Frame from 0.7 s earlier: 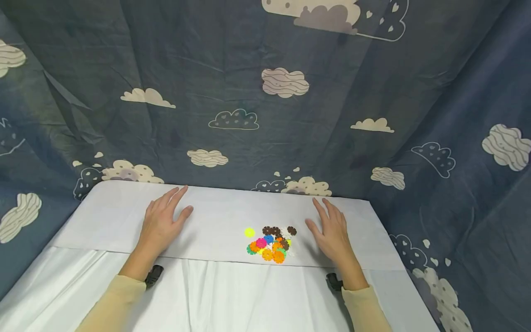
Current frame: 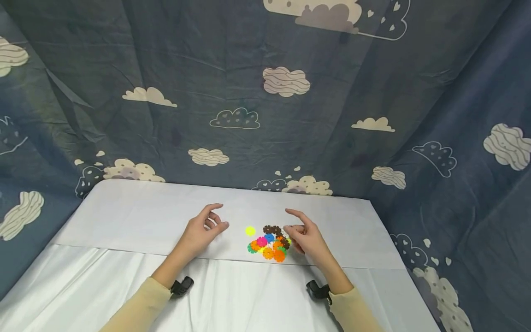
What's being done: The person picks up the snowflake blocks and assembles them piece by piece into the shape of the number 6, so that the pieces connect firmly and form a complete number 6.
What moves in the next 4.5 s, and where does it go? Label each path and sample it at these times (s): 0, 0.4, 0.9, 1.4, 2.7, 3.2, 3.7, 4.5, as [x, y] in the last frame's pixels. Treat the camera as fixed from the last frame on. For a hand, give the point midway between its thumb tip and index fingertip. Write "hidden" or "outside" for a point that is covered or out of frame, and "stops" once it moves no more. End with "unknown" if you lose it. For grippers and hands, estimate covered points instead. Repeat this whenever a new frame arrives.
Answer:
orange snowflake block: [255, 246] [255, 246] [254, 243] [250, 238] [244, 244] [243, 246] [243, 248] [245, 261]
pink snowflake block: [262, 242] [262, 242] [261, 242] [260, 249] [254, 241] [251, 244] [249, 246] [252, 252]
teal snowflake block: [251, 249] [251, 249] [249, 242] hidden [250, 238] stops
left hand: [234, 214] [257, 232] [263, 242] [259, 242] [250, 245] [250, 246] [251, 245] [262, 251]
right hand: [292, 217] [273, 233] [268, 240] [271, 245] [263, 242] [261, 244] [259, 246] [261, 242]

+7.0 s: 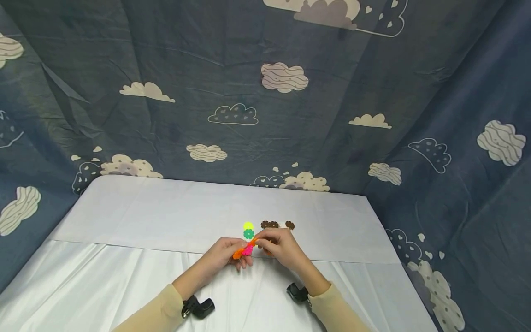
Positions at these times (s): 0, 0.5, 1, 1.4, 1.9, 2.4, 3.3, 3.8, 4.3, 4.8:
orange snowflake block: [252, 243] [250, 245] [249, 245] [241, 240] [243, 238] [243, 241] [245, 245] [247, 247] [242, 243] [241, 247]
orange snowflake block: hidden hidden hidden [273, 250] [276, 244] [265, 237] [256, 241] [252, 240] [244, 237] [245, 236]
light green snowflake block: hidden hidden hidden hidden hidden hidden hidden hidden [283, 247] [286, 235]
left hand: [258, 246] [259, 250] [263, 246] [251, 238] [250, 238] [250, 240] [251, 243] [254, 241] [254, 236] [255, 235]
right hand: [261, 241] [259, 243] [260, 236] [278, 241] [282, 245] [273, 237] [262, 242] [261, 239] [282, 233] [290, 241]

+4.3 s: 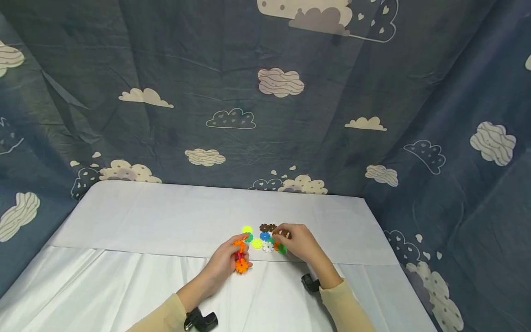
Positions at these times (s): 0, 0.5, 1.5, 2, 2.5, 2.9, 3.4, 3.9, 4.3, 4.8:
orange snowflake block: [241, 267] [238, 267] [240, 272] [240, 274] [241, 273] [237, 273] [237, 272] [233, 272] stops
orange snowflake block: [241, 246] [240, 250] [245, 253] [245, 254] [246, 254] [238, 252] [233, 248] stops
light green snowflake block: [281, 249] [285, 238] [257, 238] [254, 242] [253, 240] [246, 238] stops
orange snowflake block: hidden [276, 238] [276, 238] [276, 238] [276, 238] [276, 238] [277, 235] [263, 235] [257, 239] [254, 243]
right hand: [281, 235] [288, 244] [265, 232] [263, 236] [264, 228] [287, 220] [284, 236] [271, 237] [265, 241] [262, 242]

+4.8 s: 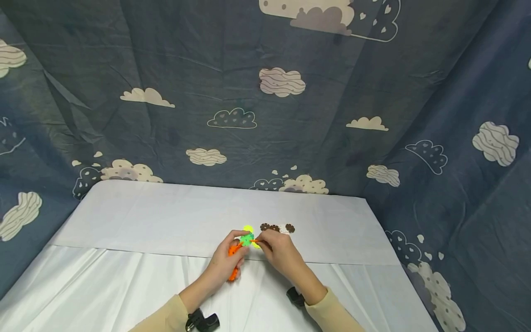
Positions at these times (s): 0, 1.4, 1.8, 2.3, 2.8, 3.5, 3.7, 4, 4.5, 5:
light green snowflake block: [246, 240] [238, 236] [237, 235] [238, 236] stops
orange snowflake block: [256, 243] [246, 237] [245, 237] [247, 238] stops
brown snowflake block: hidden [286, 238] [272, 235] [261, 240] [259, 242] [259, 241] [260, 239] [260, 240] [260, 241] [257, 238]
left hand: [258, 240] [250, 232] [251, 231] [252, 233] [254, 234] [254, 235] [254, 235] [254, 235] [255, 236] [252, 233]
right hand: [263, 242] [289, 242] [279, 237] [268, 240] [268, 243] [267, 241] [267, 240] stops

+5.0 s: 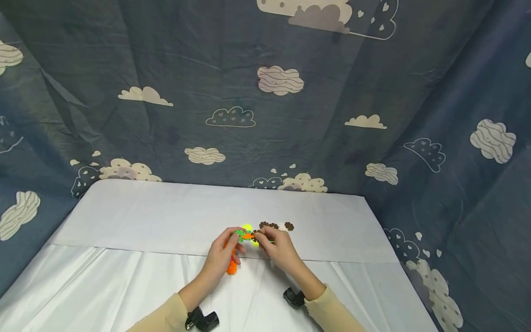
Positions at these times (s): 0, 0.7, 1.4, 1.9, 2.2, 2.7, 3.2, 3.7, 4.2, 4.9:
orange snowflake block: [231, 268] [249, 260] [255, 268] [258, 266] [259, 267] [259, 270] [249, 284] [249, 290] stops
pink snowflake block: hidden [242, 255] [246, 267] [249, 268] [250, 267] [250, 270] [242, 280] [242, 284] stops
orange snowflake block: [229, 248] [235, 251] [238, 266] [240, 267] [241, 266] [241, 268] [234, 274] [235, 278] stops
orange snowflake block: [231, 243] [233, 243] [236, 258] [238, 259] [239, 258] [240, 260] hidden hidden hidden hidden
light green snowflake block: [240, 235] [230, 233] [233, 248] [229, 246] [230, 246] [231, 247] [230, 249] [234, 253] stops
orange snowflake block: [248, 237] [233, 224] [232, 234] [232, 241] [234, 239] [236, 240] hidden hidden hidden hidden
brown snowflake block: [256, 236] [235, 217] [233, 230] [233, 233] [236, 231] [238, 234] [240, 237] [244, 242] stops
white snowflake block: hidden [290, 247] [290, 247] [290, 247] [290, 247] [289, 246] [268, 237] [256, 241] stops
left hand: [251, 232] [237, 231] [243, 225] [246, 232] [247, 231] [251, 232] [253, 236] [257, 241] stops
right hand: [263, 236] [257, 254] [263, 258] [297, 237] [296, 245] [297, 245] [277, 237] [267, 242] stops

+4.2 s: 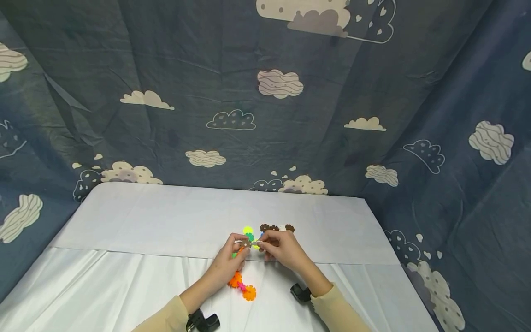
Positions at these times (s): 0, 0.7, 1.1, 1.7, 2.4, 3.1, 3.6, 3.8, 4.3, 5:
orange snowflake block: [250, 292] [249, 294] [250, 299] [252, 285] [255, 280] [258, 280] [260, 281] [260, 282] [261, 284] [260, 279]
pink snowflake block: [242, 287] [242, 289] [243, 293] [244, 282] [247, 278] [249, 279] [250, 280] [250, 281] [252, 284] [251, 280]
brown snowflake block: [245, 244] [246, 245] [245, 247] [236, 242] [230, 241] [237, 244] [238, 245] stops
white snowflake block: [255, 243] [254, 244] [253, 245] [244, 239] [238, 238] [245, 239] [247, 241] [248, 242] [249, 245] [242, 240]
white snowflake block: hidden hidden hidden hidden [268, 247] [263, 236] [257, 240] [256, 242] [255, 245] [249, 236]
left hand: [258, 243] [259, 244] [260, 248] [253, 239] [249, 235] [257, 239] [259, 240] [260, 242] [260, 244] [251, 236]
right hand: [266, 245] [264, 245] [261, 246] [273, 231] [276, 247] [272, 240] [269, 242] [270, 244] [267, 246] [270, 237]

